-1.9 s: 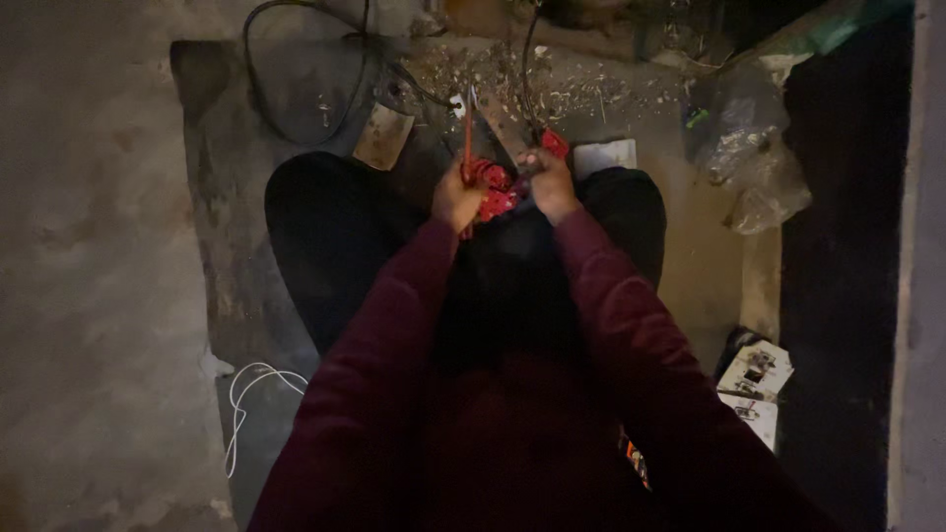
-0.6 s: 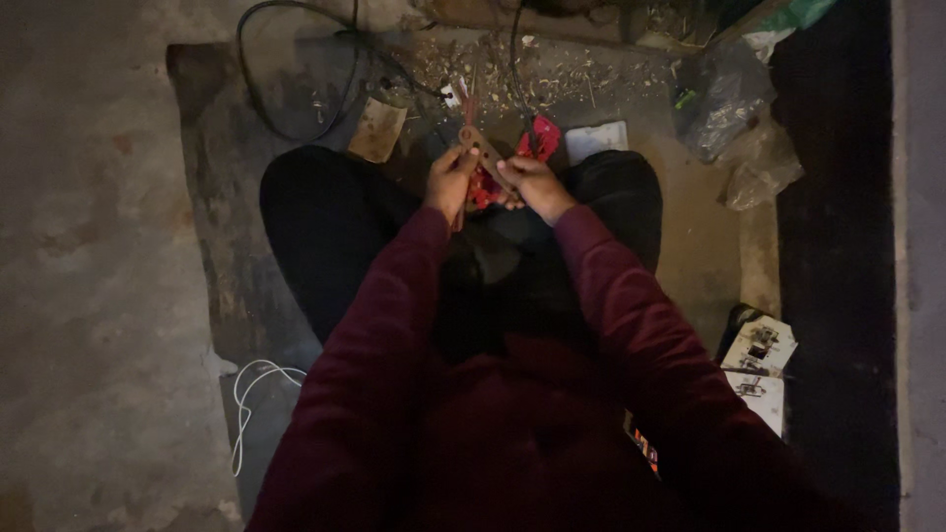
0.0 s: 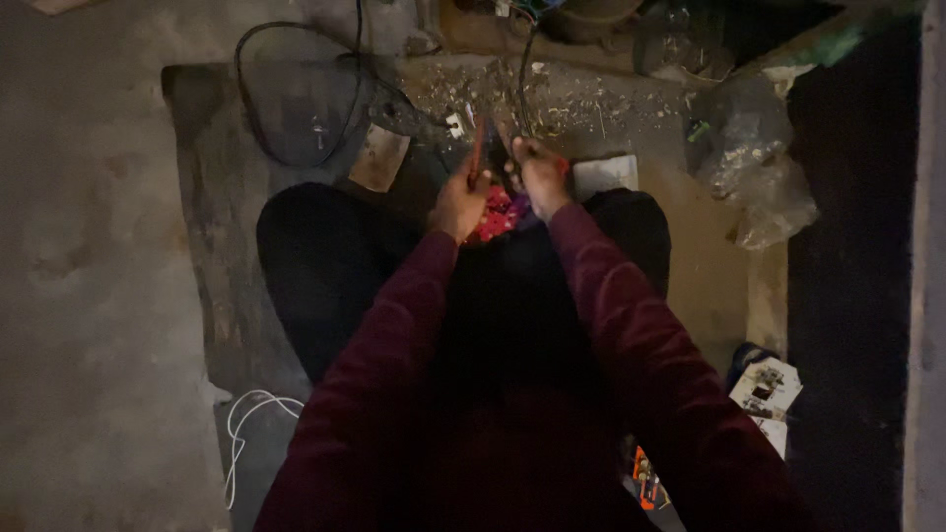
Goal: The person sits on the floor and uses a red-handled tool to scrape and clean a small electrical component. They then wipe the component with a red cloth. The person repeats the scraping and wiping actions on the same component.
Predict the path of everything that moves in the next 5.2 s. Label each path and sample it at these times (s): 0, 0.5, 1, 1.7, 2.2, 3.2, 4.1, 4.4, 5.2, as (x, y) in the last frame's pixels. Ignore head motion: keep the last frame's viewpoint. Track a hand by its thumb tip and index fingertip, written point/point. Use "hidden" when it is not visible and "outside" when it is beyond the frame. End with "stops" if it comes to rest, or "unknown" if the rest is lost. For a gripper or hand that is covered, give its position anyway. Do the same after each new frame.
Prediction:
red-handled screwdriver: (475, 166) (476, 139) (483, 122) (504, 105) (503, 108) (503, 113) (490, 114) (493, 115) (475, 122)
flat rusty metal plate with holes: (510, 140) (533, 82) (537, 68) (546, 77) stops
left hand: (483, 179)/(477, 161) (486, 148)/(476, 150) (494, 136)/(486, 103) (514, 134)/(506, 126) (513, 133)/(500, 130) (507, 131)/(500, 141) (492, 130)/(490, 129) (498, 130)/(494, 134) (477, 156)/(473, 161)
right hand: (518, 141)/(512, 151) (537, 81)/(524, 96) (542, 76)/(531, 93) (553, 82)/(543, 93) (549, 84)/(552, 96) (550, 83)/(537, 96) (545, 76)/(529, 95) (549, 74)/(549, 98) (549, 74)/(545, 96)

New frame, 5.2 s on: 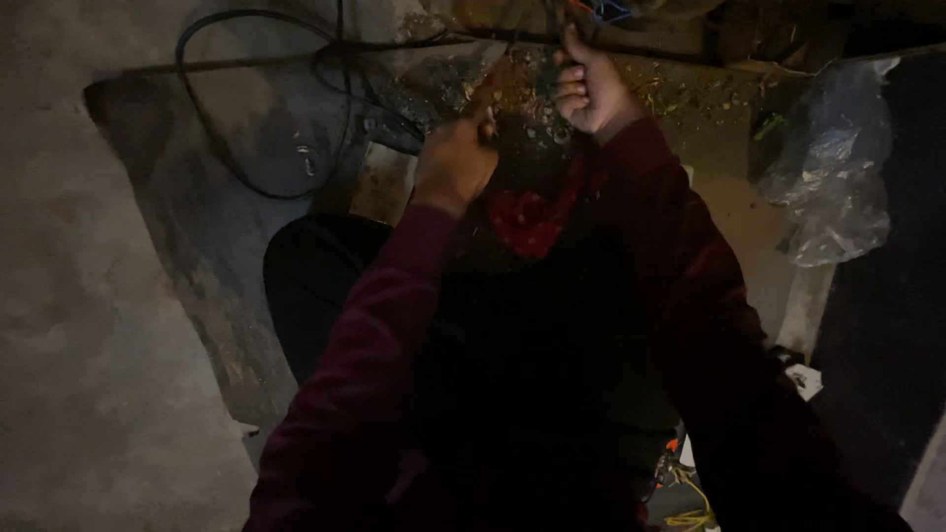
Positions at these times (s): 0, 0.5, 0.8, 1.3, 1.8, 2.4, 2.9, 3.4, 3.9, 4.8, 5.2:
red-handled screwdriver: (479, 111) (478, 123) (479, 132) (471, 167) (481, 194) (448, 171) (442, 142) (449, 143) (453, 136) (483, 82) (490, 62)
flat rusty metal plate with holes: (563, 37) (541, 50) (525, 91) (539, 117) (538, 169) (492, 191) (528, 6) (530, 2) (530, 14) (543, 8) (548, 8)
left hand: (483, 158)/(477, 160) (478, 182)/(474, 130) (488, 177)/(478, 150) (483, 181)/(476, 159) (498, 196)/(498, 181) (474, 184)/(472, 166) (456, 169)/(445, 161) (464, 158)/(454, 139) (468, 156)/(458, 142) (498, 113)/(486, 96) (502, 98)/(492, 95)
right hand: (572, 30)/(565, 61) (567, 45)/(532, 76) (530, 95)/(526, 104) (548, 133)/(540, 124) (546, 182)/(538, 179) (512, 199)/(506, 217) (537, 39)/(527, 35) (537, 25)/(521, 24) (528, 23)/(510, 38) (555, 14)/(540, 32) (559, 21)/(549, 41)

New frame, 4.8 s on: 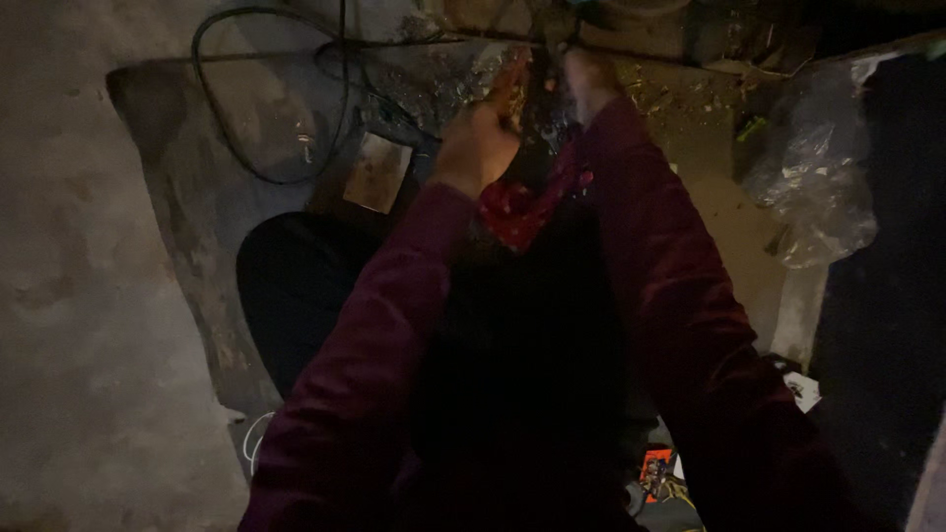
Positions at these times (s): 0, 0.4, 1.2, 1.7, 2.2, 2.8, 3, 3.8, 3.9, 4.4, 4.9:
red-handled screwdriver: (498, 103) (507, 86) (519, 86) (492, 114) (468, 174) (476, 204) (472, 205) (454, 206) (452, 202) (477, 189) (492, 210)
flat rusty metal plate with holes: (559, 38) (563, 38) (552, 46) (550, 56) (507, 151) (502, 195) (490, 193) (514, 195) (518, 193) (513, 182) (535, 163)
left hand: (511, 132)/(501, 117) (516, 119)/(507, 116) (523, 120)/(513, 117) (500, 153)/(490, 143) (480, 199)/(468, 175) (484, 205)/(488, 190) (476, 199)/(478, 186) (458, 188)/(472, 191) (473, 192)/(469, 188) (496, 212)/(487, 194) (504, 227)/(503, 213)
right hand: (569, 44)/(555, 60) (573, 50)/(563, 68) (547, 59)/(531, 76) (551, 75)/(541, 72) (505, 165)/(499, 164) (519, 229)/(504, 219) (508, 238)/(496, 229) (558, 188)/(556, 189) (562, 186)/(561, 186) (525, 197)/(524, 176) (532, 183)/(525, 165)

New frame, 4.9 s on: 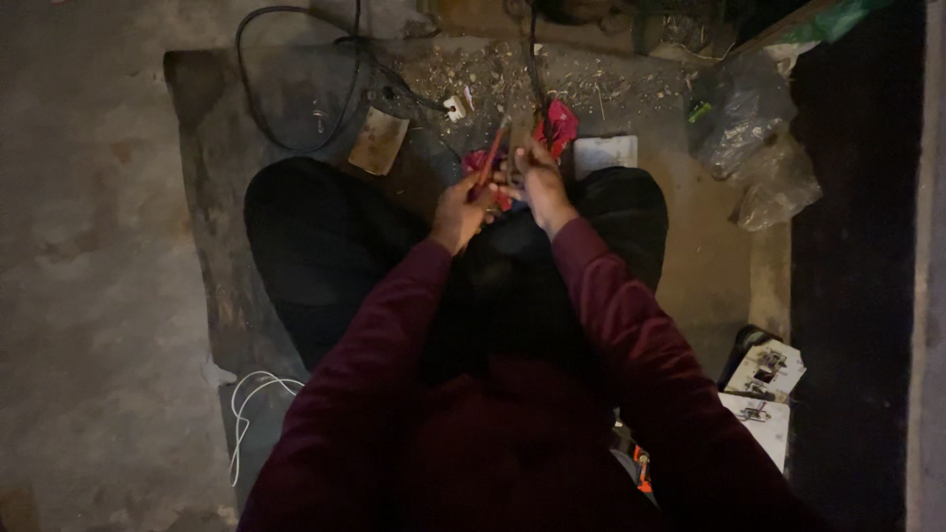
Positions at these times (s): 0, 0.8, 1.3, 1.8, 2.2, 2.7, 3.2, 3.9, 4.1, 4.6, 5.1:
red-handled screwdriver: (483, 177) (475, 170) (478, 168) (472, 165) (476, 153) (527, 140) (547, 96) (580, 72) stops
flat rusty metal plate with holes: (520, 139) (521, 107) (520, 122) (520, 120) (517, 123) (602, 96) (598, 71) (597, 80) (589, 76) (591, 76) (583, 78)
left hand: (494, 190)/(494, 183) (482, 183)/(481, 179) (479, 183)/(481, 179) (476, 180)/(480, 175) (475, 171)/(469, 155) (534, 151)/(530, 141) (546, 134)/(533, 120) (580, 97)/(570, 88) (577, 107)/(566, 100) (573, 107)/(561, 105) (580, 102)/(565, 98)
right hand: (518, 155)/(512, 142) (530, 135)/(527, 136) (528, 129)/(524, 135) (521, 131)/(517, 145) (525, 133)/(520, 148) (605, 98)/(590, 117) (601, 80)/(590, 97) (592, 103)/(586, 114) (584, 97)/(575, 107) (599, 90)/(580, 101) (595, 91)/(570, 97)

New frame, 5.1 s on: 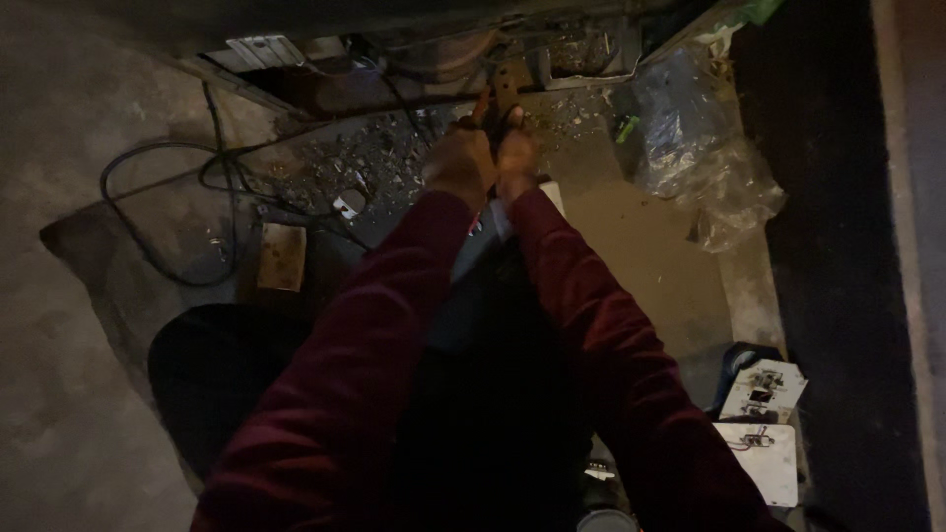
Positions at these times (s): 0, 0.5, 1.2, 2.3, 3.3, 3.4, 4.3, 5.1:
left hand: (490, 152)/(475, 148) (479, 160)/(469, 158) (482, 152)/(470, 155) (474, 147)/(470, 132) (471, 126)/(468, 139) (469, 151)/(462, 141) (472, 153)/(461, 138) (476, 174)/(466, 120)
right hand: (521, 111)/(501, 119) (536, 102)/(524, 106) (525, 108)/(506, 118) (533, 128)/(507, 121) (521, 117)/(515, 115) (517, 118)/(511, 124) (516, 118)/(511, 116) (505, 117)/(499, 136)

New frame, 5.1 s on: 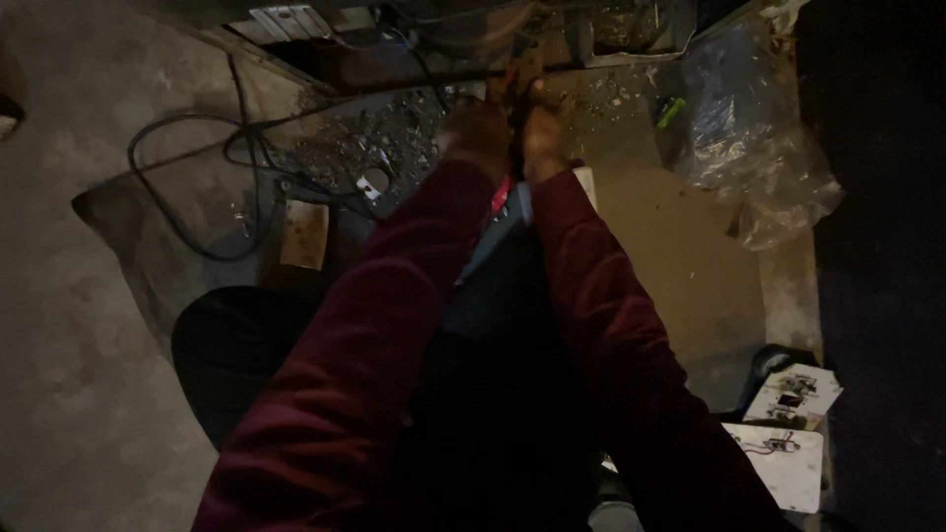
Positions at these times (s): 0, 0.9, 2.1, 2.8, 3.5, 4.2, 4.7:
red-handled screwdriver: (498, 98) (490, 105) (502, 94) (527, 112) (532, 89) (520, 98) (548, 140)
flat rusty metal plate with holes: (531, 71) (545, 66) (555, 61) (563, 68) (558, 67) (551, 61) (556, 73)
left hand: (498, 149)/(488, 87) (489, 128)/(483, 100) (537, 110)/(533, 83) (566, 88)/(563, 99) (562, 84)/(564, 49) (537, 108)/(542, 84) (567, 91)/(569, 97)
right hand: (534, 81)/(527, 102) (557, 91)/(551, 84) (550, 80)/(535, 96) (548, 111)/(548, 103) (555, 92)/(539, 88) (550, 91)/(533, 100) (530, 96)/(512, 110)

